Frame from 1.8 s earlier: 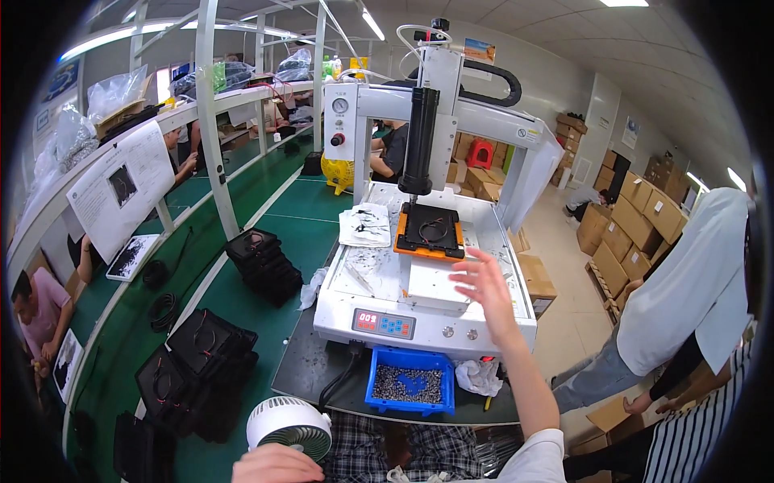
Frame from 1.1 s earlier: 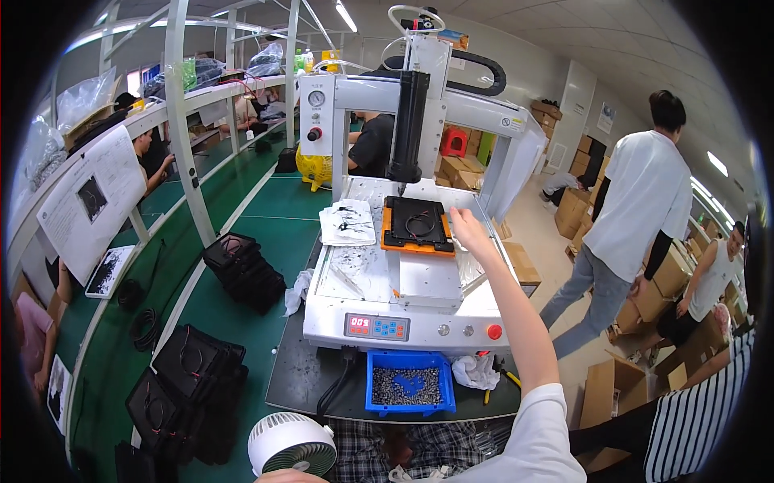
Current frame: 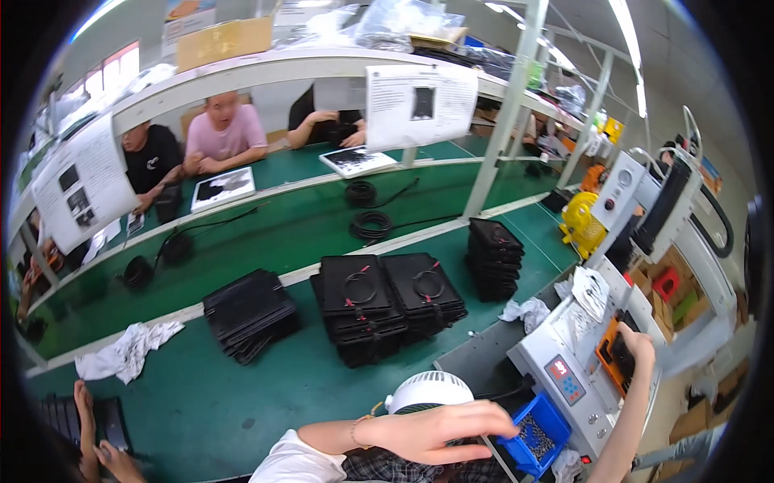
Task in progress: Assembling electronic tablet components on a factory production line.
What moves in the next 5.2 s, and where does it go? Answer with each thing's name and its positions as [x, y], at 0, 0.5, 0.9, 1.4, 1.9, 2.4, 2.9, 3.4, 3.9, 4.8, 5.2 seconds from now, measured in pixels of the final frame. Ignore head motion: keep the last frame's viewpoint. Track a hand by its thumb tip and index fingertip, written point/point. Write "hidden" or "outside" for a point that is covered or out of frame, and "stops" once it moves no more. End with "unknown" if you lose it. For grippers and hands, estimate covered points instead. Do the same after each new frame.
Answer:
black panel with coiled cable: [623, 354] [540, 386] [535, 402] [533, 414] [533, 379] [545, 395] [537, 397] [527, 396] [516, 396] [503, 412] [259, 399]
left hand: [488, 452]/[515, 431] [487, 399]/[536, 387] [480, 405]/[535, 397] [493, 407]/[531, 405] [505, 399]/[541, 359] [526, 405]/[564, 388] [512, 399]/[552, 385] [505, 408]/[551, 391] [537, 409]/[547, 393] [468, 464]/[490, 472] [222, 428]/[258, 388]
right hand: [620, 327]/[650, 340] [521, 410]/[582, 345] [553, 413]/[579, 373] [540, 420]/[533, 409] [545, 479]/[543, 465] outside/[522, 472] [517, 475]/[514, 469] [517, 468]/[514, 465] [513, 464]/[504, 462] [506, 464]/[501, 465] [484, 460]/[481, 454]

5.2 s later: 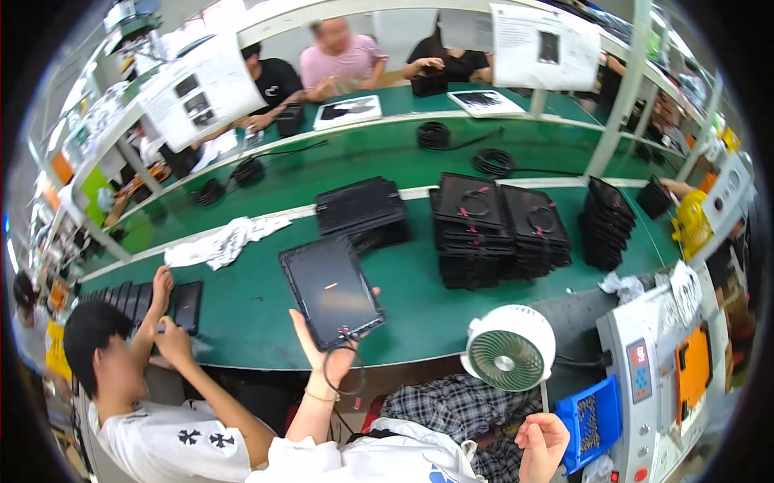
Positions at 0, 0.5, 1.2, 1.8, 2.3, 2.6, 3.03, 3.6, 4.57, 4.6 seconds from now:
black panel with coiled cable: [331, 291] [271, 296] [271, 296] [271, 296] [271, 296] hidden hidden hidden hidden hidden
black panel with coiled cable: [469, 202] [469, 202] [445, 198] [494, 210] [570, 321] [597, 377] [679, 365] [688, 357] [681, 355] [681, 355]
white cloth with black stains: [686, 290] [686, 290] [686, 290] [686, 290] [686, 290] [686, 290] [686, 290] [686, 290] [667, 275] [668, 277]
left hand: [284, 310]/[333, 281] [240, 309]/[255, 307] [421, 187]/[406, 196] [446, 214]/[443, 196] [535, 311]/[550, 296] [574, 378]/[586, 357] [603, 402]/[626, 389] [578, 403]/[596, 385] [654, 253]/[648, 258] [655, 256]/[649, 261]
right hand: [526, 424]/[525, 416] [508, 419]/[506, 415] [579, 438]/[585, 429] [571, 431]/[576, 430] [585, 430]/[591, 422] [583, 431]/[651, 397] [657, 386]/[705, 388] [680, 342]/[710, 366] outside outside

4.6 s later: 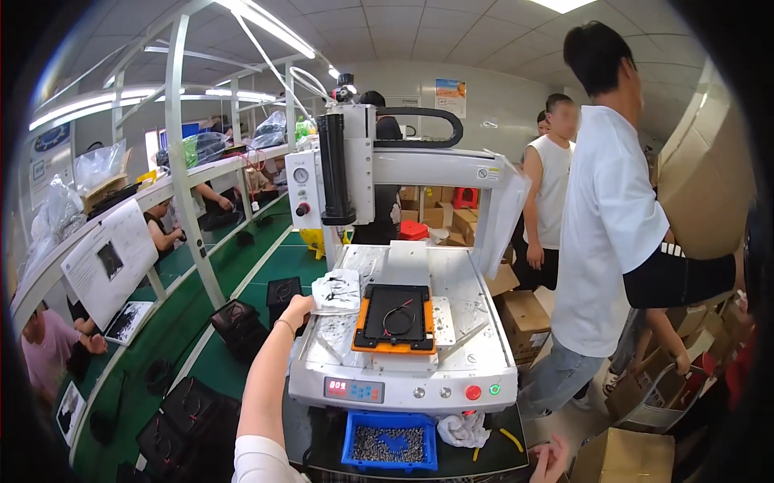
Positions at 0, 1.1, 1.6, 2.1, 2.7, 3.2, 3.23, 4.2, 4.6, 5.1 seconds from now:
white cloth with black stains: [336, 292] [336, 278] [334, 267] [340, 251] [332, 248] [329, 248] [332, 248] [343, 289] [343, 297] [343, 297]
left hand: [311, 297]/[312, 304] [315, 271]/[327, 269] [306, 259]/[324, 252] [312, 246]/[328, 236] [300, 244]/[317, 232] [298, 244]/[316, 232] [298, 243]/[316, 232] [316, 263]/[324, 274] [313, 274]/[304, 275] [304, 266]/[284, 247]
right hand: [545, 446]/[550, 437] [531, 453]/[530, 447] [533, 454]/[529, 450] [533, 457]/[530, 453] [527, 459]/[523, 457] [524, 461]/[520, 458] [525, 462]/[521, 459] [520, 462]/[516, 460] [518, 462]/[516, 457] [494, 423]/[504, 397]

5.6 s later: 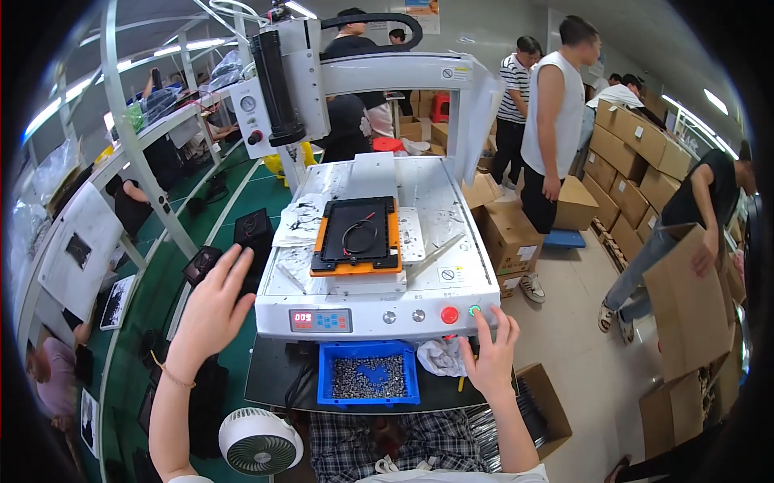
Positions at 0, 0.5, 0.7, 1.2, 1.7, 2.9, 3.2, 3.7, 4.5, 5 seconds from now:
black panel with coiled cable: [203, 264] [203, 264] [203, 264] [203, 264] [203, 264] [153, 298] [174, 376] [212, 382] [225, 395] [225, 398]
left hand: [251, 294]/[249, 250] [345, 247]/[352, 231] [344, 248]/[351, 229] [211, 338]/[204, 291] outside/[114, 449] [149, 393]/[155, 368] [176, 415]/[173, 397] [204, 421]/[193, 397] [216, 425]/[209, 398] [227, 430]/[218, 394]
right hand: [465, 340]/[478, 313] [467, 341]/[477, 314] [468, 341]/[477, 314] [471, 334]/[479, 304] [219, 298]/[218, 282] [164, 342]/[158, 329] [205, 437]/[193, 428] [377, 386]/[366, 370] [343, 378]/[340, 371] [310, 411]/[301, 405]

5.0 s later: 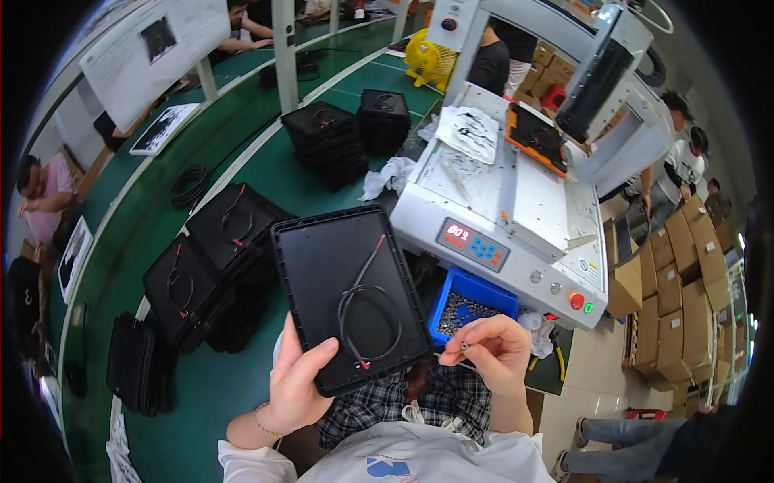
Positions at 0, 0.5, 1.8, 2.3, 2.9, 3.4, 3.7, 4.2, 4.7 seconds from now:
black panel with coiled cable: [351, 298] [362, 300] [362, 284] [266, 271] [188, 275] [181, 273] [189, 275] [182, 242] [177, 229]
double stack of black panels: [215, 272] [215, 272] [215, 272] [215, 272] [215, 272] [215, 272] [209, 278] [208, 246] [213, 228]
left hand: [332, 345]/[326, 285] [344, 344]/[337, 287] [351, 325]/[339, 278] [247, 310]/[220, 263] [167, 297]/[152, 289] [151, 319]/[184, 300] [161, 315]/[194, 294] [162, 274]/[193, 259] [152, 279]/[161, 261]
right hand: [464, 349]/[464, 339] [418, 376]/[411, 371] [405, 365]/[399, 355] [436, 372]/[438, 358] [464, 339]/[464, 332] [362, 223]/[342, 238] [293, 199]/[288, 227] [282, 176]/[275, 203] [305, 170]/[303, 200]

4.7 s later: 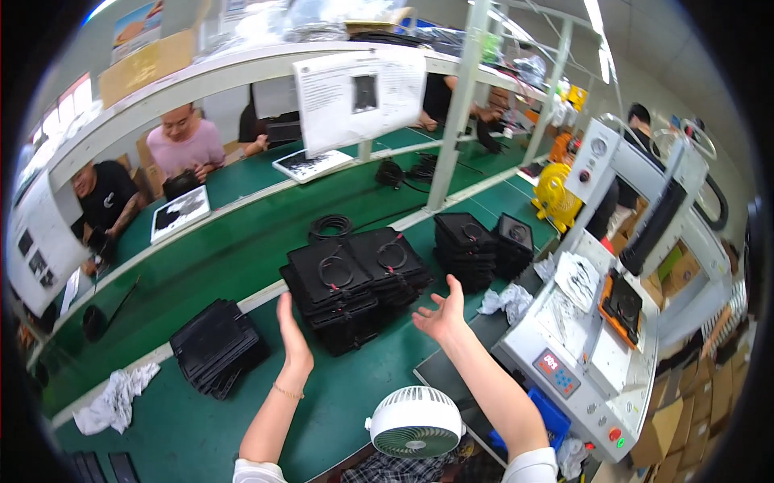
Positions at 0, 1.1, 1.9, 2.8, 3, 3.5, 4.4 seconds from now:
black panel with coiled cable: [624, 304] [624, 304] [624, 304] [624, 304] [624, 304] [624, 304] [626, 322]
black panel with coiled cable: [464, 231] [451, 221] [490, 383] [484, 381] [479, 378] [528, 379] [655, 415]
left hand: [283, 296]/[292, 285] [432, 214]/[438, 219] [452, 421]/[454, 380] [452, 425]/[457, 387] [453, 426]/[456, 388] [515, 471]/[529, 413] [634, 332]/[610, 277]
right hand: [447, 273]/[428, 294] [517, 443]/[520, 438] [518, 451]/[522, 441] [480, 454]/[486, 441] [483, 452]/[511, 420] [506, 419]/[572, 343] [646, 413]/[683, 396]

